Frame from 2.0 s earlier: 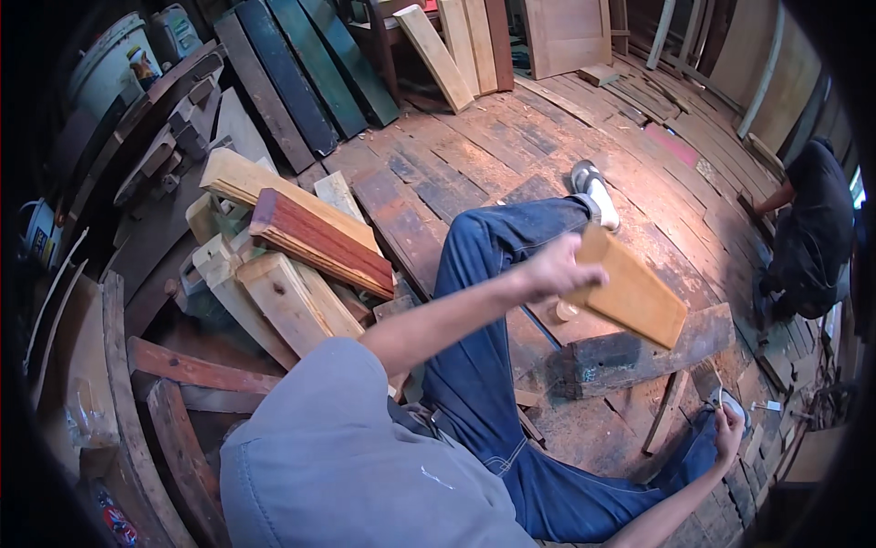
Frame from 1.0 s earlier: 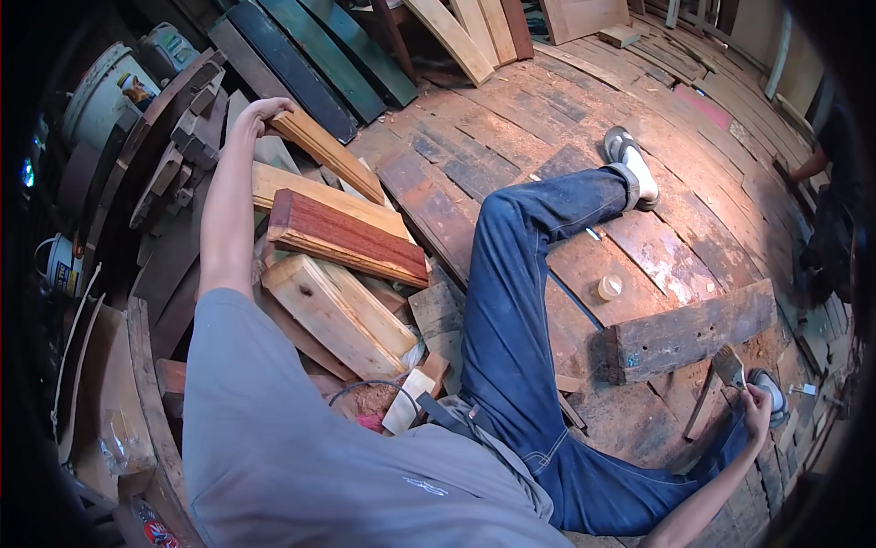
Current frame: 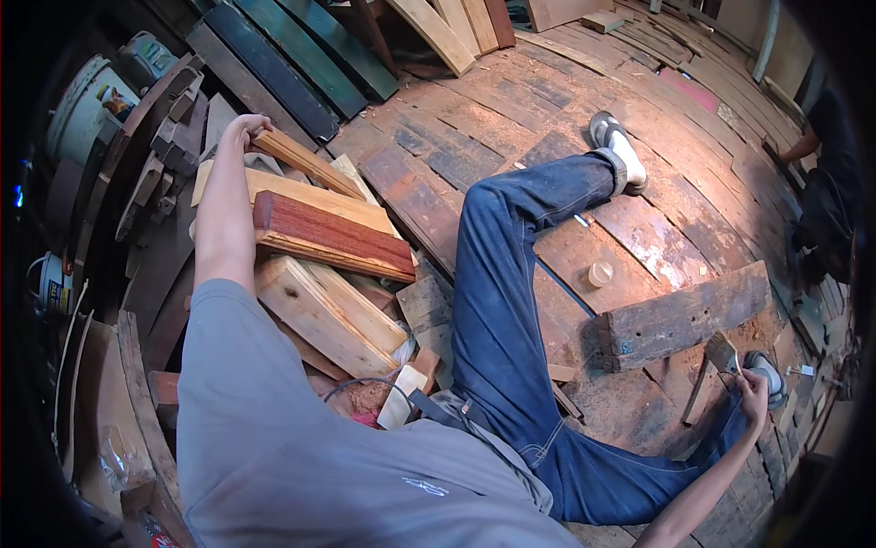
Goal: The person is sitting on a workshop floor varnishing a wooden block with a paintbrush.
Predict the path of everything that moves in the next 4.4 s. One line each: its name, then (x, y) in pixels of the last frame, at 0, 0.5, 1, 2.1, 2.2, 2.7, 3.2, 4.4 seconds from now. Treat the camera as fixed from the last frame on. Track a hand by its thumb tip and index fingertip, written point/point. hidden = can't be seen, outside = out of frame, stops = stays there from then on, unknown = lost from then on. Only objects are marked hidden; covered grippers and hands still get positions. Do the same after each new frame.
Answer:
paintbrush with red-tipped handle: (728, 360) (728, 362) (727, 365) (725, 361) (727, 366) (723, 357) (727, 350) (656, 298)
left hand: (271, 127)/(269, 134) (274, 132)/(272, 137) (275, 137)/(267, 140) (255, 146)/(238, 148) (266, 141)/(249, 140) (317, 61)/(303, 58) (672, 319)/(664, 309) (649, 336)/(663, 310)
right hand: (741, 376)/(741, 370) (741, 379)/(744, 373) (740, 382)/(742, 377) (738, 376)/(738, 370) (739, 381)/(739, 376) (735, 370)/(738, 364) (732, 367)/(731, 362) (638, 332)/(643, 317)

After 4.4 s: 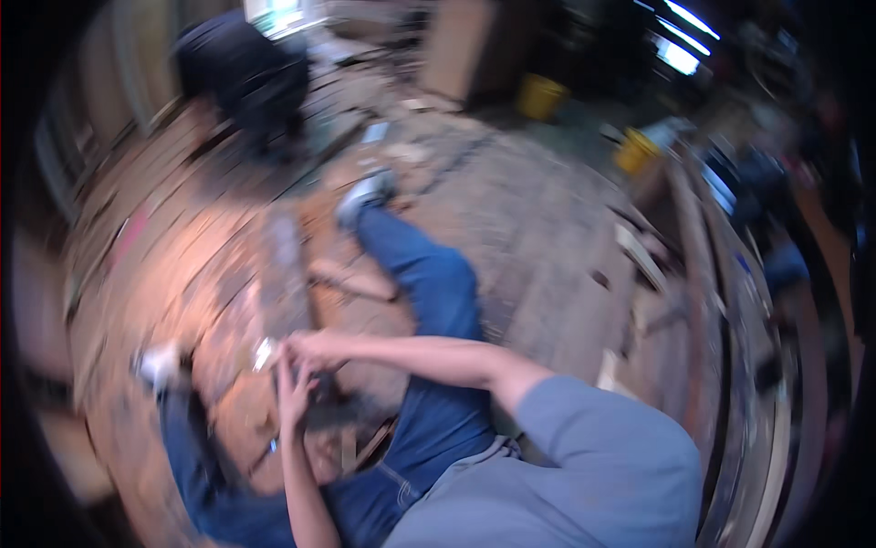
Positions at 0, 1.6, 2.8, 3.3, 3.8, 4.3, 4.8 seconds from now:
paintbrush with red-tipped handle: (271, 353) (241, 350) (252, 361) (283, 371) (289, 366) (271, 367) (262, 368)
pale unvarnished wooden board: hidden (645, 316) (666, 311) (626, 309) (627, 303) (645, 264) (576, 201)
left hand: (304, 365)/(283, 344) (264, 355)/(262, 339) (271, 366)/(271, 351) (299, 372)/(302, 355) (314, 369)/(315, 353) (294, 365)/(293, 348) (284, 367)/(286, 348)
right hand: (304, 372)/(291, 365) (621, 326)/(624, 313) (653, 319)/(671, 309) (604, 297)/(628, 284) (599, 294)/(617, 290) (653, 268)/(664, 265) (616, 182)/(622, 170)

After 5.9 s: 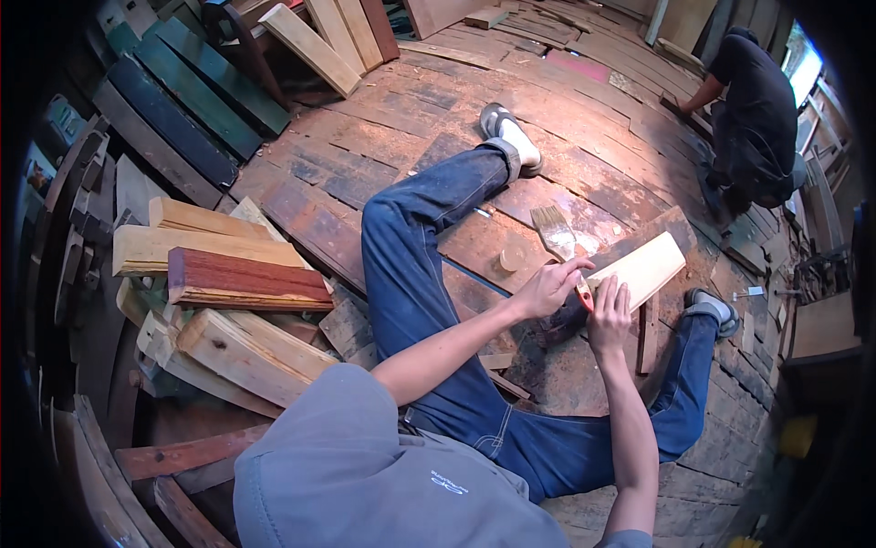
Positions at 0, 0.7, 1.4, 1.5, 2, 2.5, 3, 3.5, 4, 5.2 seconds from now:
paintbrush with red-tipped handle: (563, 247) (562, 247) (593, 297) (596, 301) (617, 303) (627, 296) (613, 297) (615, 300) (626, 291) (634, 278)
small clear plastic varnish cup: (509, 260) (509, 260) (509, 260) (509, 260) (509, 260) (512, 259) (514, 259) (512, 257) (497, 256) (549, 262)
left hand: (580, 271)/(593, 261) (580, 273)/(591, 266) (588, 332)/(604, 322) (587, 335)/(605, 321) (602, 351)/(623, 325) (543, 251)/(540, 246) (504, 279)/(513, 229) (511, 271)/(515, 242) (510, 275)/(494, 238) (558, 282)/(556, 250)
right hand: (601, 301)/(610, 279) (577, 306)/(585, 284) (605, 331)/(599, 321) (601, 332)/(598, 319) (617, 327)/(616, 331) (623, 330)/(625, 331) (613, 328)/(615, 329) (612, 327)/(612, 330) (617, 317)/(618, 322) (638, 304)/(637, 313)

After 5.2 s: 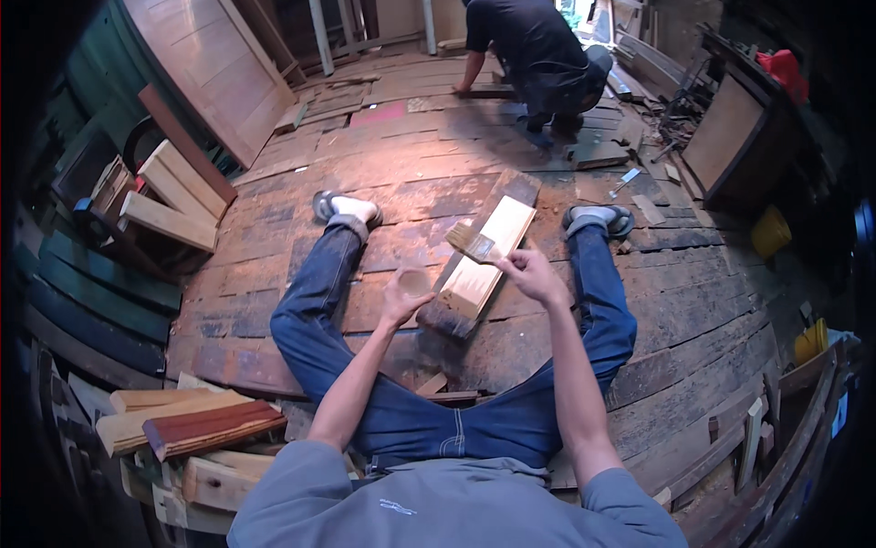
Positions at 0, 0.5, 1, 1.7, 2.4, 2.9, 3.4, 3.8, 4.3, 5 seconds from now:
paintbrush with red-tipped handle: (480, 248) (463, 275) (465, 288) (457, 295) (452, 304) (453, 307) (452, 304) (458, 297) (459, 292) (449, 284)
small clear plastic varnish cup: (413, 285) (435, 298) (443, 307) (452, 312) (451, 313) (451, 315) (451, 313) (452, 313) (445, 309) (440, 301)
left hand: (432, 295)/(415, 273) (455, 308)/(435, 285) (465, 313)/(439, 293) (469, 322)/(448, 295) (472, 324)/(453, 295) (472, 326)/(455, 298) (472, 325)/(453, 297) (472, 321)/(452, 296) (468, 315)/(446, 290) (463, 307)/(438, 286)
right hand: (497, 264)/(506, 271) (490, 278)/(493, 266) (494, 282)/(495, 274) (477, 292)/(474, 280) (465, 298)/(463, 288) (460, 299)/(460, 294) (466, 299)/(463, 289) (475, 292)/(480, 277) (479, 288)/(484, 278) (474, 284)/(478, 280)

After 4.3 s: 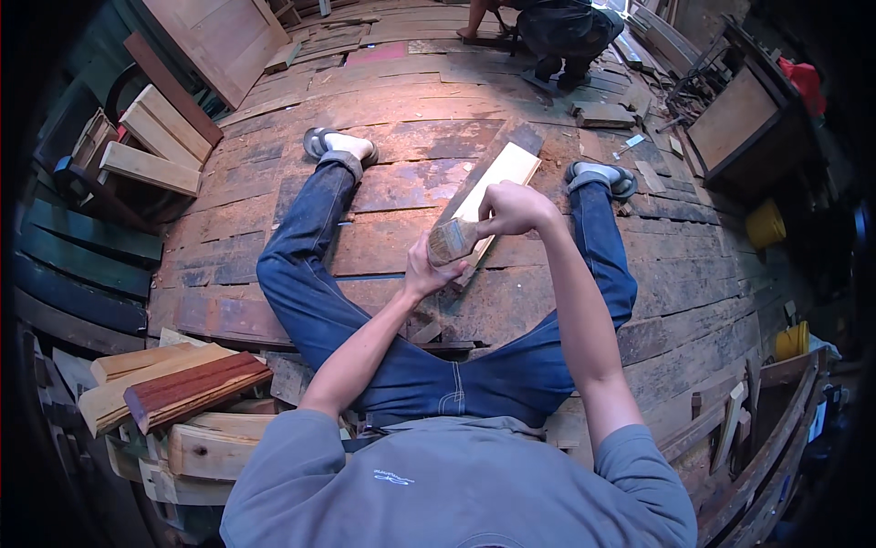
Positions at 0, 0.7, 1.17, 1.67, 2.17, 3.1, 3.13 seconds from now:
paintbrush with red-tipped handle: (461, 237) (452, 228) (468, 214) (485, 215) (490, 222) (500, 220) (497, 219)
small clear plastic varnish cup: (443, 255) (438, 246) (435, 244) (402, 231) (383, 244) stops
left hand: (468, 262)/(445, 235) (462, 253)/(437, 230) (457, 249)/(433, 230) (423, 238)/(398, 221) (399, 245)/(375, 232) (443, 232)/(439, 225) (448, 234)/(442, 228)
right hand: (484, 234)/(488, 224) (479, 229)/(483, 225) (493, 218)/(494, 209) (497, 231)/(495, 234) (500, 237)/(499, 243) (508, 236)/(506, 241) (508, 236)/(506, 241)

